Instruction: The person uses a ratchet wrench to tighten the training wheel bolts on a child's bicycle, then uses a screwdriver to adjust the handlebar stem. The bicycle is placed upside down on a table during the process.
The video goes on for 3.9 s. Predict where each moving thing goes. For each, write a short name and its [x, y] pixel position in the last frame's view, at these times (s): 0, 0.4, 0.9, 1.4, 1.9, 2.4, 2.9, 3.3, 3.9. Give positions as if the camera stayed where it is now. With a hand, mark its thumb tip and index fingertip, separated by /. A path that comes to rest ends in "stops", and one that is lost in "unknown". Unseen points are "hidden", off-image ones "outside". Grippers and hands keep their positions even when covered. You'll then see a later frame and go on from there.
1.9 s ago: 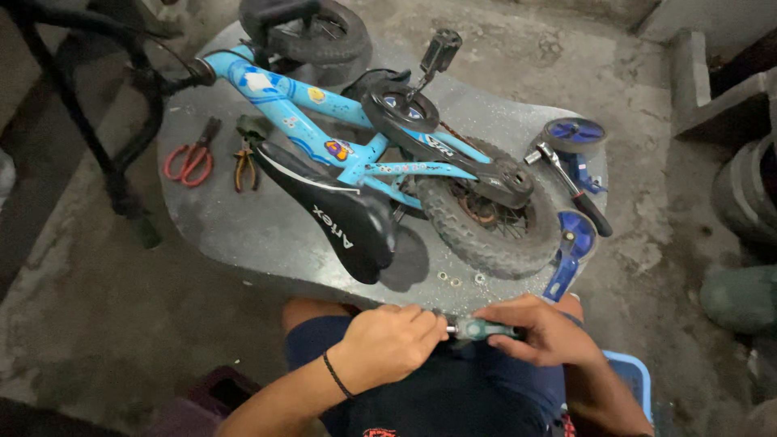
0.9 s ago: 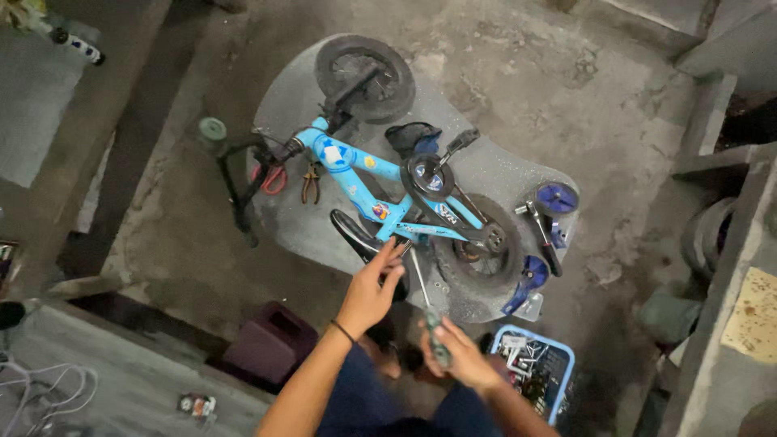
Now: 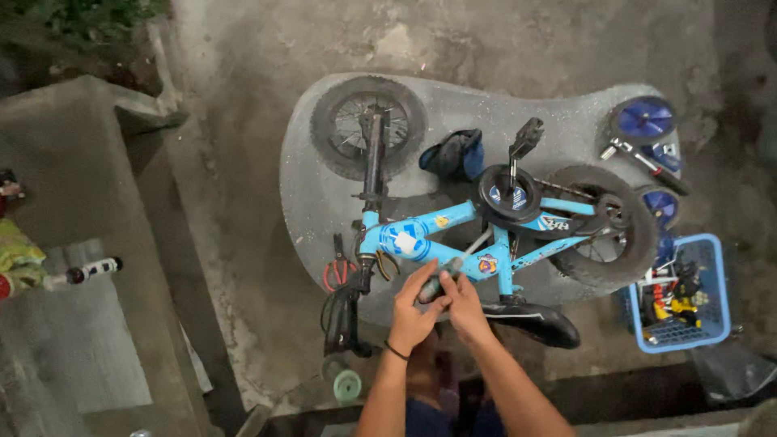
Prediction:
green-handled screwdriver: [452, 268] [434, 241] [427, 235] [429, 229] [434, 228] [433, 228] [435, 227] [434, 226] [428, 227]
left hand: [447, 296]/[435, 264] [407, 269]/[400, 264] [406, 257]/[398, 254] [401, 246]/[395, 242] [406, 245]/[400, 240] [405, 245]/[400, 242] [415, 250]/[403, 237] [414, 244]/[401, 234] [413, 241]/[401, 232]
right hand: [445, 274]/[438, 274] [454, 257]/[463, 233] [439, 230]/[438, 220] [450, 226]/[445, 213] [455, 227]/[450, 217] [456, 227]/[450, 215] [456, 225]/[451, 213] [448, 231]/[454, 218] [439, 233]/[439, 214]

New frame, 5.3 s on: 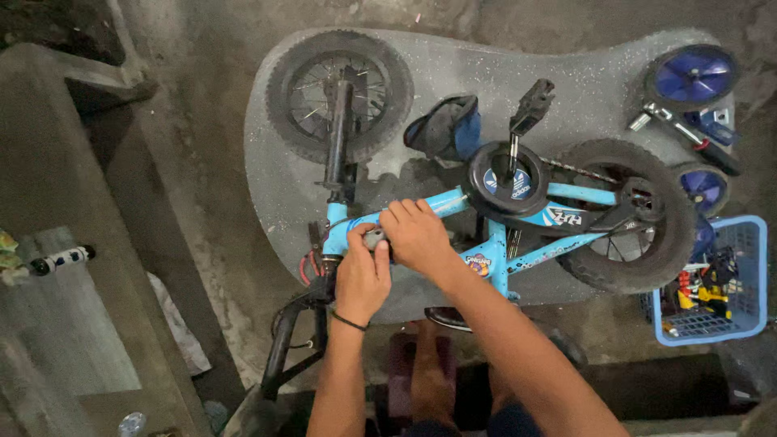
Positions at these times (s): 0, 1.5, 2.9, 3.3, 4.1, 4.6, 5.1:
green-handled screwdriver: [388, 233] [395, 228] [396, 227] [401, 227] [402, 227] [395, 236] [406, 225]
left hand: [382, 244]/[371, 226] [375, 240]/[365, 227] [377, 228]/[372, 232] [378, 237]/[368, 239] [386, 244]/[369, 235] [381, 254]/[364, 239] [373, 246]/[362, 236]
right hand: [385, 237]/[389, 228] [396, 238]/[391, 221] [396, 237]/[392, 220] [397, 246]/[397, 224] [403, 246]/[396, 225] [398, 235]/[394, 223] [409, 239]/[403, 236]

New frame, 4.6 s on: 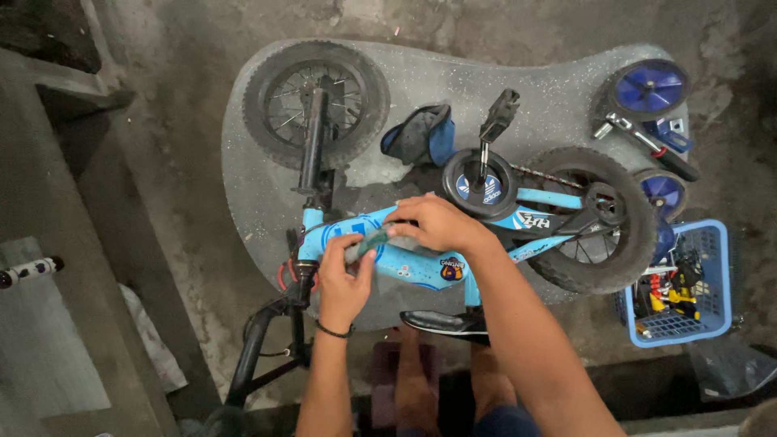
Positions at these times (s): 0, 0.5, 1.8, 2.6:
left hand: [371, 251]/[354, 238] [363, 245]/[352, 235] [372, 246]/[368, 232] [381, 265]/[371, 245]
right hand: [387, 234]/[383, 222] [399, 238]/[393, 235] [404, 229]/[394, 221] [406, 211]/[397, 221]

